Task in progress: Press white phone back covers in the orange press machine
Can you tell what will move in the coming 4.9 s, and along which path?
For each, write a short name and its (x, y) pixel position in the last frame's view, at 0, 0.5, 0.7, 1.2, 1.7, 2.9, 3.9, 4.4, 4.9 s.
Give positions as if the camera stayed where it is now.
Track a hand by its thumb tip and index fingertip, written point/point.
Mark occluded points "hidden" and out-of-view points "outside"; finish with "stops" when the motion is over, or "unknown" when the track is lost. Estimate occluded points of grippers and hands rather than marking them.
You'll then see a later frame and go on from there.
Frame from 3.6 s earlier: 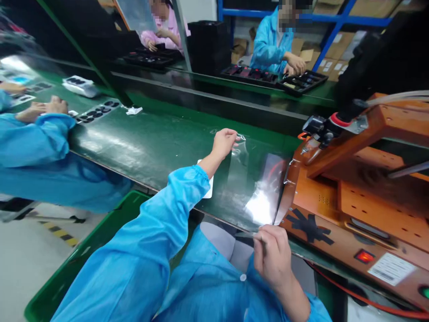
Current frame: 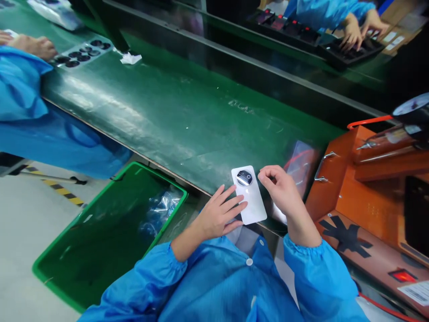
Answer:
white phone back cover: (249, 194) (248, 195) (249, 195) (249, 195) (250, 195) (319, 248) outside outside outside
white phone back cover: hidden hidden hidden hidden hidden hidden outside (330, 289) (311, 282)
left hand: (240, 224)/(246, 205) (244, 227)/(245, 203) (244, 230)/(246, 203) (243, 225)/(245, 203) (242, 224)/(245, 203) (269, 234)/(283, 229) outside (325, 290)/(319, 287) (304, 281)/(293, 284)
right hand: (260, 174)/(260, 181) (253, 174)/(254, 179) (254, 174)/(254, 179) (255, 173)/(255, 178) (255, 173)/(255, 177) (320, 279)/(307, 259) outside outside outside

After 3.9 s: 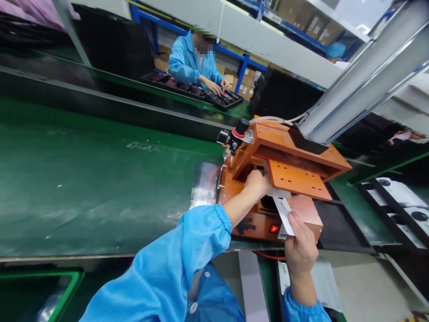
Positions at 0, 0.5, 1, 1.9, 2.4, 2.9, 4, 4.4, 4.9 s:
white phone back cover: (286, 216) (285, 199) (269, 186) (271, 205) stops
white phone back cover: (277, 191) (235, 269) (228, 275) hidden hidden (302, 298) hidden hidden hidden
clear plastic film: hidden hidden hidden hidden hidden hidden hidden (194, 216) (154, 212)
left hand: (282, 179)/(279, 177) (229, 273)/(230, 275) (221, 279)/(216, 290) (226, 258)/(225, 267) (231, 262)/(228, 270) (236, 294)/(247, 277) (187, 246)/(193, 236) (176, 255)/(183, 239) (156, 254)/(157, 239)
right hand: (293, 232)/(291, 218) (300, 215)/(291, 201) (284, 203)/(272, 192) (307, 249)/(311, 234) (301, 263)/(304, 247) (290, 305)/(286, 292) (286, 278)/(293, 267) (244, 276)/(240, 265) (178, 258)/(178, 240)

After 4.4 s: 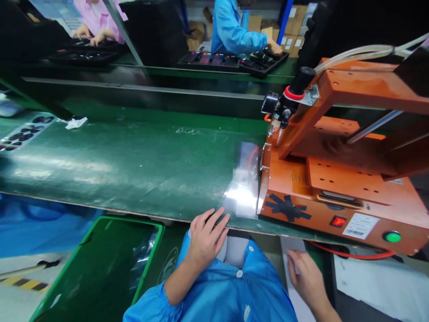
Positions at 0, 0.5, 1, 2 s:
clear plastic film: (238, 197) (203, 189) (202, 189) (194, 181)
left hand: (224, 229)/(229, 216) (208, 225)/(208, 213) (192, 207)/(193, 199) (200, 200)/(200, 199)
right hand: (292, 261)/(287, 250) (227, 232)/(225, 216) (221, 226)/(219, 216) (205, 199)/(201, 198)

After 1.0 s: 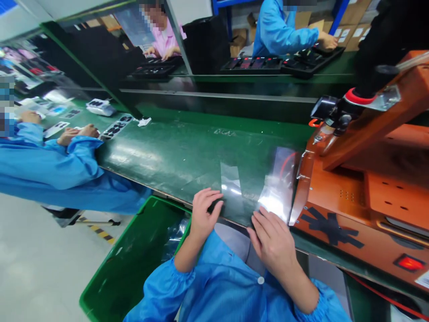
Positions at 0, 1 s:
clear plastic film: (232, 189) (225, 180)
left hand: (221, 204)/(223, 196) (229, 199)/(229, 198)
right hand: (248, 229)/(247, 218) (234, 198)/(230, 197)

